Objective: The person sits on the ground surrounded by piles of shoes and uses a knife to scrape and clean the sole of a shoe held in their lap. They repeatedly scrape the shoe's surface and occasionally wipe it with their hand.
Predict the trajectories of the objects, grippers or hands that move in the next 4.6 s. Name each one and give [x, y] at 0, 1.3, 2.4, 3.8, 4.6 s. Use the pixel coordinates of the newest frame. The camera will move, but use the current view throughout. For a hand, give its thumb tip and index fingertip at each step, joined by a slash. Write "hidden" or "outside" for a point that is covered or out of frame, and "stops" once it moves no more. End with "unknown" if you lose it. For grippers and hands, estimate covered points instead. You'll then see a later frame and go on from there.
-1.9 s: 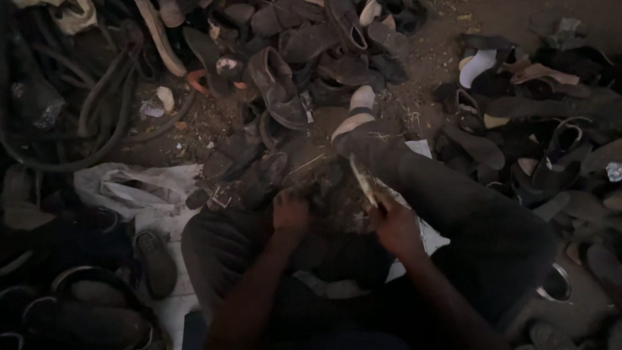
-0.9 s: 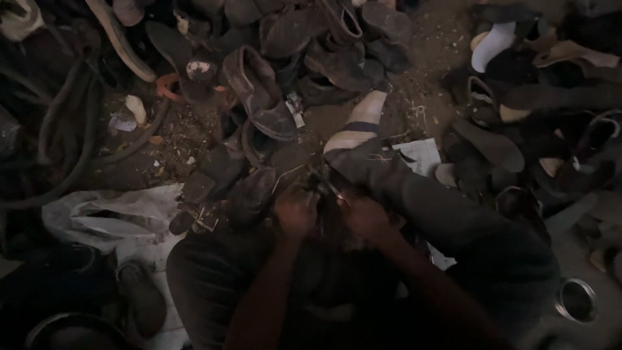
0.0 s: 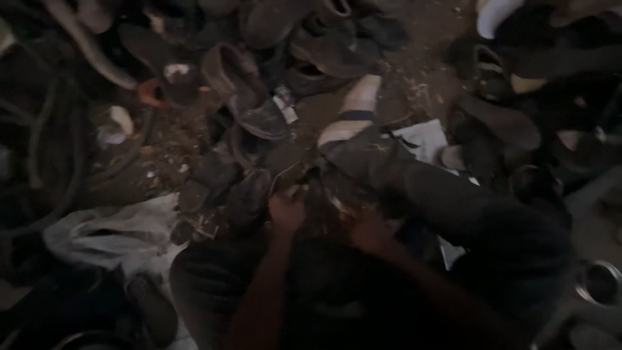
knife with a steel blade: [339, 206] [338, 188] [328, 217] [324, 240] [345, 210]
worn dark shoe with tan lining: [307, 191] [305, 185] [304, 184] [302, 187] [325, 191]
left hand: [304, 189]/[301, 191] [295, 179]/[292, 163] [305, 185]/[301, 185] [304, 195]/[290, 182] [334, 197]/[330, 196]
right hand: [342, 218]/[337, 212] [352, 210]/[350, 204] [332, 227]/[332, 221] [324, 247]/[325, 242] [350, 227]/[352, 227]

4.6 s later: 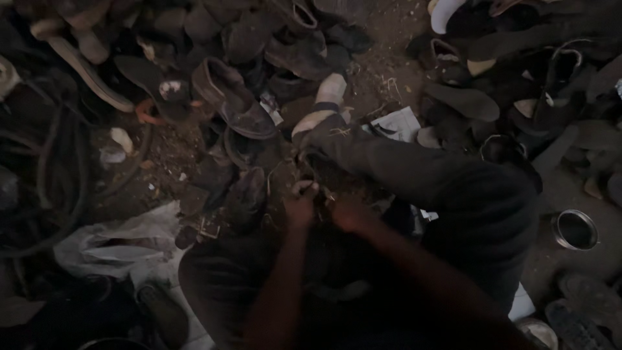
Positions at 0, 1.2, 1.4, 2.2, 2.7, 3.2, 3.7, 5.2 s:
knife with a steel blade: [328, 197] [331, 208] [319, 197] [328, 211] [325, 218] [323, 213] [345, 222] [322, 201]
worn dark shoe with tan lining: [307, 181] [302, 185] [300, 186] [305, 186] [308, 169] [316, 165] [317, 172] [297, 160]
left hand: [315, 185]/[312, 185] [307, 192]/[303, 201] [310, 203]/[314, 200] [298, 187]/[303, 184] [316, 196]/[315, 187] [326, 184]/[324, 179] [318, 199]/[326, 188] [311, 156]/[301, 161]
right hand: [335, 212]/[337, 213] [336, 230]/[338, 228] [334, 231]/[339, 232] [328, 230]/[326, 223] [325, 233]/[325, 231] [323, 221]/[323, 224] [351, 236]/[343, 224] [319, 213]/[323, 212]

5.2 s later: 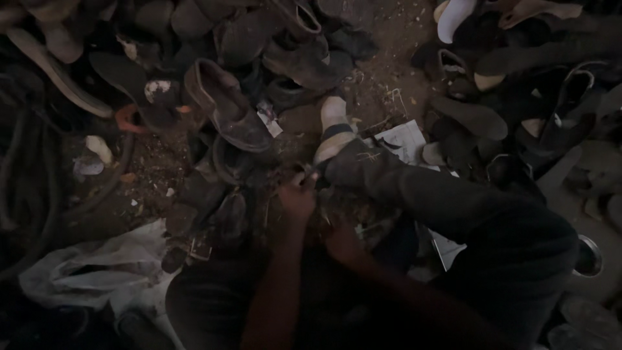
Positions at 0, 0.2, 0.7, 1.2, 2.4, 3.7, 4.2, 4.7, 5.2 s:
knife with a steel blade: [326, 219] [321, 226] [333, 206] [323, 199] [320, 224] [326, 227] [323, 240] [325, 248] [344, 269]
worn dark shoe with tan lining: [301, 177] [304, 185] [304, 187] [296, 191] [292, 198] [294, 193] [283, 180] [282, 197] [268, 208]
left hand: [317, 175]/[306, 177] [304, 168]/[303, 170] [305, 201]/[301, 198] [306, 196]/[305, 193] [271, 191]/[288, 189] [307, 209]/[291, 195] [305, 197]/[295, 208] [298, 217]/[293, 210] [275, 214]/[258, 189]
right hand: [322, 231]/[326, 230] [318, 221]/[322, 214] [335, 217]/[337, 217] [330, 215]/[337, 215] [327, 241]/[324, 232] [326, 235]/[325, 230] [329, 248]/[325, 243] [332, 274]/[335, 268] [350, 288]/[344, 271]

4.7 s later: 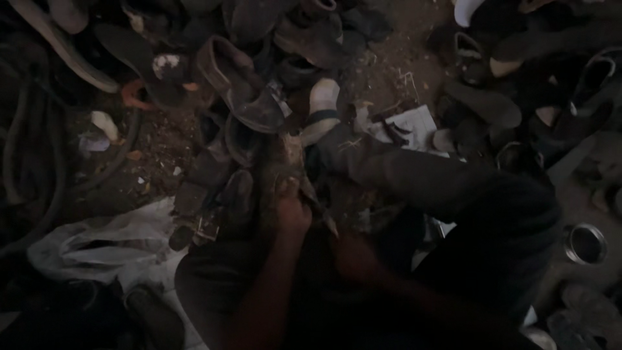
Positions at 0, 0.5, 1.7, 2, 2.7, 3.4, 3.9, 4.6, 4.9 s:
knife with a steel blade: [328, 223] [346, 243] [302, 172] [313, 189] [334, 224] [325, 206] [327, 211] [327, 215] [332, 194]
worn dark shoe with tan lining: [288, 170] [273, 178] [272, 172] [273, 178] [199, 221] [284, 172] [285, 168] [294, 149] [278, 166]
left hand: [303, 191]/[298, 184] [280, 184]/[264, 159] [288, 194]/[277, 194] [292, 200]/[281, 199] [285, 235]/[258, 210] [295, 182]/[292, 180] [285, 184]/[277, 183] [315, 149]/[296, 142] [297, 186]/[286, 192]
right hand: [334, 247]/[337, 242] [350, 261]/[346, 245] [312, 185]/[299, 170] [327, 208]/[321, 199] [349, 239]/[339, 224] [338, 221]/[336, 215] [341, 223]/[337, 216] [342, 233]/[340, 228] [350, 219]/[345, 208]

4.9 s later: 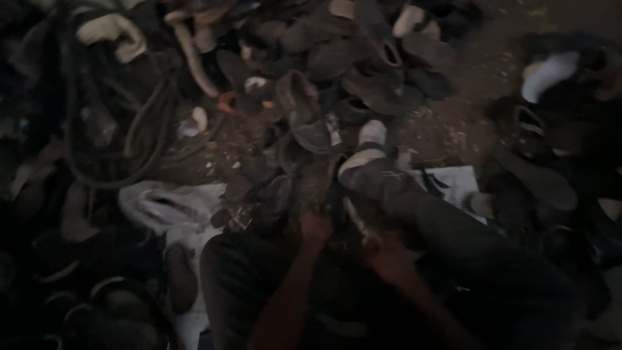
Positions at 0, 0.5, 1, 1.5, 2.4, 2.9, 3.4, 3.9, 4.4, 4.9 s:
knife with a steel blade: [358, 222] [351, 205] [364, 204] [362, 211] [356, 219] [354, 222] [341, 212] [335, 217] [330, 237] [361, 226]
dusty dark brown shoe: [276, 198] [276, 198] [292, 198] [303, 189] [323, 189] [322, 191] [319, 196] [315, 194] [313, 190] [321, 208]
left hand: [328, 206]/[318, 210] [216, 208]/[214, 201] [287, 191]/[277, 192] [310, 204]/[312, 185] [333, 202]/[331, 198] [333, 200]/[331, 195] [331, 203]/[329, 196] [330, 194]/[331, 185] [327, 190]/[326, 183] [340, 215]/[337, 212]
right hand: [369, 249]/[367, 238] [362, 229]/[363, 218] [369, 226]/[371, 214] [365, 234]/[369, 220] [357, 240]/[360, 236] [353, 233]/[357, 232] [347, 237]/[345, 226] [335, 225]/[336, 220] [328, 248]/[329, 241] [363, 243]/[366, 233]

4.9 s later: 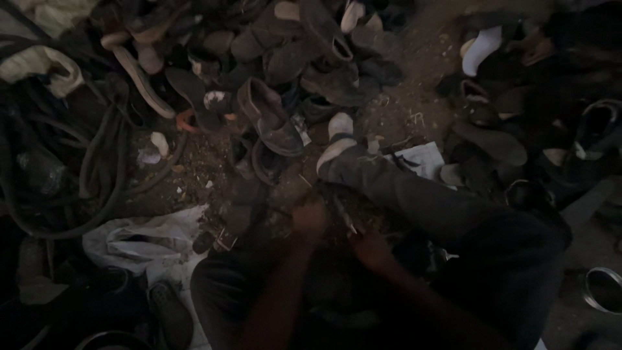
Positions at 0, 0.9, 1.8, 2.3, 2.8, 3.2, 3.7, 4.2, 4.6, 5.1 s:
knife with a steel blade: [346, 218] [329, 225] [342, 248] [349, 241] [348, 210] [345, 217] [334, 216] [335, 239] [346, 215] [337, 210]
dusty dark brown shoe: [303, 209] [314, 206] [329, 206] [341, 205] [327, 192] [320, 194] [308, 188] [301, 191] [306, 184] [310, 188]
left hand: [324, 212]/[320, 209] [332, 201]/[323, 200] [337, 196]/[339, 195] [342, 222]/[344, 213] [336, 198]/[338, 192] [329, 185]/[327, 183] [318, 184]/[317, 183] [308, 181]/[308, 185] [323, 195]/[313, 189] [325, 208]/[324, 207]
right hand: [351, 234]/[353, 224] [332, 246]/[333, 245] [340, 257]/[341, 248] [349, 255]/[349, 258] [353, 219]/[354, 213] [345, 217]/[347, 211] [339, 239]/[340, 238] [336, 250]/[335, 243] [348, 228]/[351, 230] [343, 232]/[343, 231]

